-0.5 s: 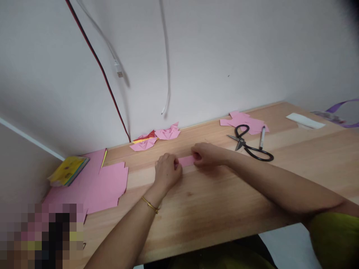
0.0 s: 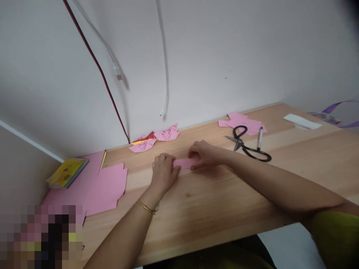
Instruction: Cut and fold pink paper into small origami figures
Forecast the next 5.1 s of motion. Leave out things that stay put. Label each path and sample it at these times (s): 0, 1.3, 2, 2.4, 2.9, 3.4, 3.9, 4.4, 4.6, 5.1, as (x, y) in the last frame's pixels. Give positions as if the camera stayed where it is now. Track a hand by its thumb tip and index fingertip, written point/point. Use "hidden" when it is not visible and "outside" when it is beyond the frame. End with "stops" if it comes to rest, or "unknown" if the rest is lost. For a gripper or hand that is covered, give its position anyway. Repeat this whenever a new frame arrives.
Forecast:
small folded pink paper: (184, 163) (175, 157) (175, 158) (169, 154) (175, 158) stops
left hand: (178, 167)/(176, 160) (178, 160)/(179, 155) (175, 159)/(173, 153) (168, 157)/(164, 152) (174, 160)/(172, 154) (177, 162)/(175, 155) (178, 163)/(176, 155) (179, 166)/(178, 157) stops
right hand: (192, 167)/(191, 157) (182, 157)/(181, 153) (184, 156)/(182, 160) (183, 160)/(177, 156) (181, 163)/(177, 164) (180, 164)/(177, 165) (178, 162)/(178, 159) (178, 162)/(181, 161) stops

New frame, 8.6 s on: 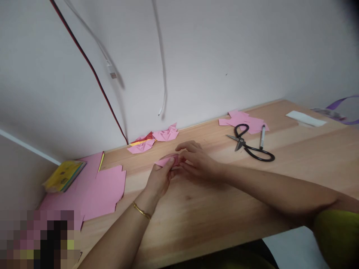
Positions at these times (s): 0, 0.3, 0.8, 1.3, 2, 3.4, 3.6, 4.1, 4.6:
left hand: (175, 159)/(178, 154) (176, 160)/(181, 160) (176, 162)/(180, 160) (176, 162)/(180, 162) (179, 164)/(181, 162) (182, 165)/(181, 161) (181, 165)/(177, 158) (176, 161)/(173, 153) (182, 164)/(180, 161)

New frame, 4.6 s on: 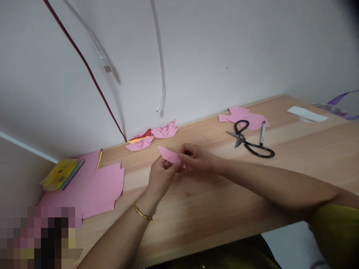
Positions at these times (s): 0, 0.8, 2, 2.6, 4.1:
small folded pink paper: (172, 157) (187, 163) (186, 163) (182, 161) (185, 158)
left hand: (181, 162)/(179, 159) (188, 171)/(194, 166) (202, 184)/(198, 168) (190, 177)/(184, 174) (189, 177)/(183, 177)
right hand: (180, 157)/(183, 159) (186, 160)/(189, 160) (188, 158)/(188, 158) (186, 155)/(185, 155) (198, 156)/(197, 155)

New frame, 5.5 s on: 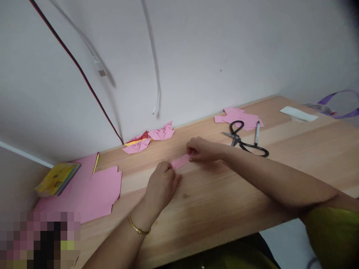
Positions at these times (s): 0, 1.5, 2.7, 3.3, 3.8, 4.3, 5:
small folded pink paper: (181, 161) (167, 158) (166, 164) (167, 163) (164, 164) stops
left hand: (178, 174)/(176, 178) (171, 161)/(171, 160) (173, 163)/(172, 160) (175, 163)/(175, 162) (172, 161)/(174, 160) (174, 162)/(175, 162) (173, 162)/(174, 164)
right hand: (192, 159)/(190, 155) (175, 160)/(179, 161) (176, 163)/(173, 162) (176, 163)/(177, 162) (175, 161)/(179, 159) (176, 162)/(178, 161) (177, 163)/(177, 165)

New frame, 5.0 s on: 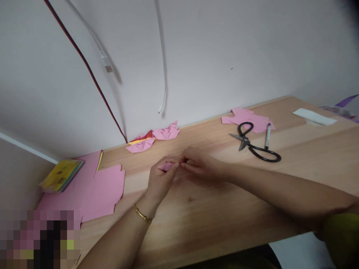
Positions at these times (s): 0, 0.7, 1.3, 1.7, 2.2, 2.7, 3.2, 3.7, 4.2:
small folded pink paper: (168, 167) (181, 169) (186, 171) (186, 170) (190, 172) stops
left hand: (179, 164)/(179, 165) (171, 162)/(172, 156) (182, 169)/(185, 167) (185, 172)/(187, 172) (184, 173)/(187, 173) (182, 174)/(189, 170) stops
right hand: (183, 165)/(183, 167) (188, 164)/(190, 165) (189, 165)/(191, 166) (188, 167)/(191, 167) (193, 166)/(190, 167) (200, 173)/(191, 168) (198, 174)/(194, 179) (205, 168)/(205, 173) (200, 170)/(198, 174)

